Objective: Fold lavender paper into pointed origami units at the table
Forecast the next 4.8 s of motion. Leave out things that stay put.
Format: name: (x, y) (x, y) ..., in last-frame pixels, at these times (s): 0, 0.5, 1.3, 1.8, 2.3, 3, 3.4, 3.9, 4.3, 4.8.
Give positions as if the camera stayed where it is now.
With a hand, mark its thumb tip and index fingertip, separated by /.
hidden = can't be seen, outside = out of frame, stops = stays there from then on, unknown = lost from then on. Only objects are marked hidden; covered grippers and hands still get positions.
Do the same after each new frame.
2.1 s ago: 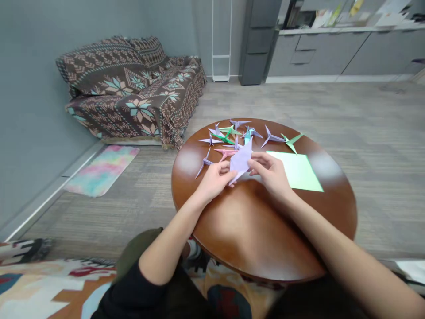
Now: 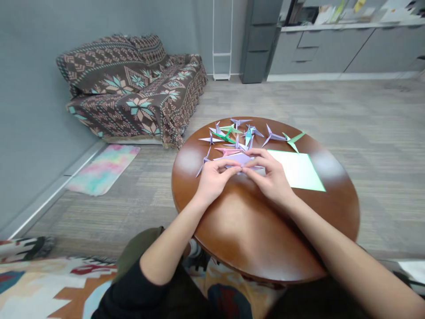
partly folded lavender origami paper: (240, 161) (242, 162) (240, 164) (239, 159) (239, 158) (238, 160) (239, 160) (234, 158) stops
left hand: (244, 168)/(242, 167) (244, 166)/(237, 167) (237, 162)/(229, 157) (238, 161)/(230, 151) (243, 166)/(237, 165) (244, 165)/(237, 169) (244, 164)/(233, 168) (238, 162)/(239, 159) (240, 163)/(238, 161) (241, 165)/(238, 162)
right hand: (243, 168)/(243, 171) (242, 168)/(245, 172) (244, 168)/(249, 167) (243, 169)/(246, 164) (244, 168)/(245, 168) (241, 171)/(249, 174) (242, 170)/(250, 175) (242, 168)/(249, 164) (244, 166)/(247, 165) (245, 166)/(248, 168)

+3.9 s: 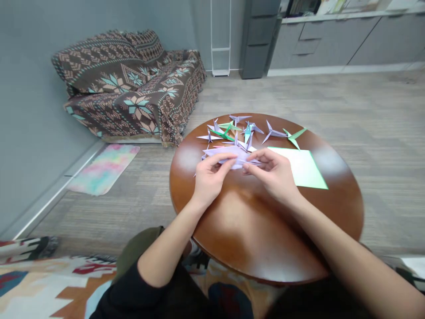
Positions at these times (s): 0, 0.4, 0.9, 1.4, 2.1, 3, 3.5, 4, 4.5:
left hand: (236, 160)/(237, 158) (238, 162)/(236, 159) (239, 163)/(237, 161) (239, 161)/(234, 159) (237, 159)/(229, 156) (233, 157)/(225, 161) (233, 160)/(211, 136) (242, 160)/(237, 170) (237, 157)/(232, 169)
right hand: (241, 167)/(248, 163) (243, 165)/(246, 163) (243, 165)/(247, 167) (246, 163)/(247, 166) (247, 159)/(249, 160) (259, 152)/(254, 161) (237, 170)/(241, 173) stops

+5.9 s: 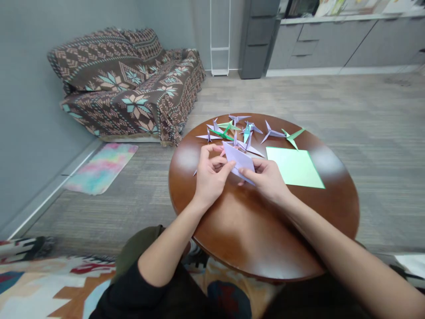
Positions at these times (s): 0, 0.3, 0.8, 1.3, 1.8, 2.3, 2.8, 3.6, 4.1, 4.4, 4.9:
partly folded lavender origami paper: (239, 161) (229, 153) (224, 149) (222, 151) (220, 149) (216, 149) (221, 149) (223, 147) (224, 149) (224, 148) (229, 152)
left hand: (237, 161)/(219, 153) (233, 157)/(221, 149) (239, 161)/(233, 162) (242, 166)/(236, 163) (241, 165)/(236, 161) (237, 162)/(231, 156) (242, 168)/(237, 160) (243, 169)/(237, 164) (238, 161)/(233, 157) (232, 157)/(217, 138) (232, 156)/(226, 158)
right hand: (236, 170)/(237, 171) (238, 170)/(243, 172) (241, 166)/(242, 171) (236, 169)/(240, 171) (238, 166)/(243, 170) (243, 165)/(245, 169) (238, 169)/(241, 173) (237, 168)/(242, 168) (239, 167)/(242, 167) (238, 168)/(243, 162) (245, 161)/(246, 163)

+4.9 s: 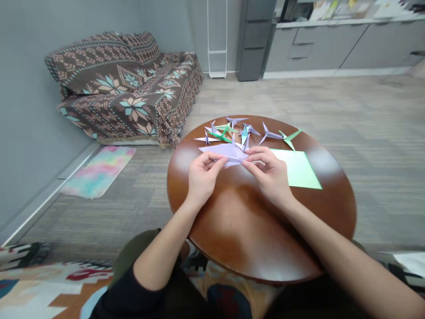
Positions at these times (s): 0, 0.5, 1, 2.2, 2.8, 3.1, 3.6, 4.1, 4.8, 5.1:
partly folded lavender origami paper: (227, 154) (230, 158) (233, 160) (231, 183) (224, 188) (223, 188) (224, 188) (228, 185) (232, 183) (231, 180)
left hand: (230, 158)/(224, 160) (236, 162)/(229, 165) (239, 168)/(215, 140) (238, 171)/(233, 160) (239, 174)/(238, 172) (240, 176)/(238, 175) (242, 174)/(237, 172) (244, 179)/(240, 173) (245, 178)/(238, 170) (238, 164)/(227, 163)
right hand: (243, 163)/(244, 165) (241, 165)/(245, 172) (234, 171)/(243, 165) (234, 175)/(242, 171) (237, 168)/(241, 171) (235, 171)/(240, 173) (238, 168)/(240, 172) (239, 170)/(246, 173) (239, 164)/(247, 172) (228, 177)/(234, 179)

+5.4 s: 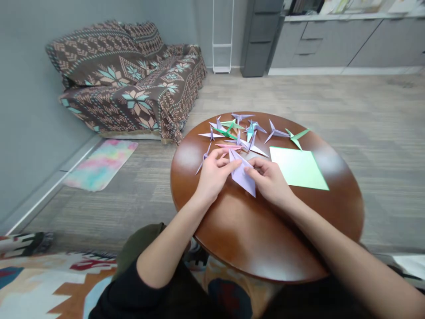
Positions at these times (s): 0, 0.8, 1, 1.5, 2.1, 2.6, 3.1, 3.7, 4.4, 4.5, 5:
partly folded lavender origami paper: (242, 174) (237, 172) (238, 176) (241, 180) (242, 180) (236, 173) (234, 159) (241, 152) (240, 158) (239, 160) (244, 158)
left hand: (245, 162)/(236, 154) (242, 169)/(238, 168) (239, 174)/(237, 173) (234, 172)/(232, 173) (232, 171)/(228, 170) (228, 164)/(223, 166) (222, 152)/(215, 151) (235, 163)/(233, 156) (239, 164)/(238, 166) (238, 165)/(236, 167) (245, 161)/(236, 166)
right hand: (242, 169)/(244, 174) (244, 174)/(246, 176) (243, 177)/(246, 181) (243, 179)/(245, 182) (244, 178)/(244, 180) (245, 176)/(246, 180) (241, 172)/(246, 157) (244, 167)/(253, 146) (245, 167)/(246, 167) (244, 169)/(246, 169) (248, 160)/(253, 167)

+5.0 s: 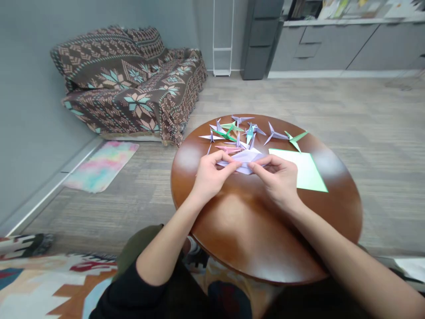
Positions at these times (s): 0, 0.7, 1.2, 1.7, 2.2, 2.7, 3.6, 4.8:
partly folded lavender origami paper: (244, 160) (235, 174) (241, 174) (236, 185) (234, 193) (238, 193) (244, 172) (244, 172)
left hand: (245, 162)/(236, 168) (240, 166)/(230, 154) (244, 166)/(239, 169) (248, 177)/(243, 175) (250, 178)/(242, 186) (252, 178)/(242, 185) (248, 171)/(242, 170) (243, 163)/(235, 163)
right hand: (247, 162)/(253, 169) (235, 178)/(237, 187) (234, 177)/(241, 184) (242, 168)/(243, 168) (242, 174)/(246, 172) (245, 170)/(248, 173) (239, 175)/(242, 178) (241, 172)/(248, 165)

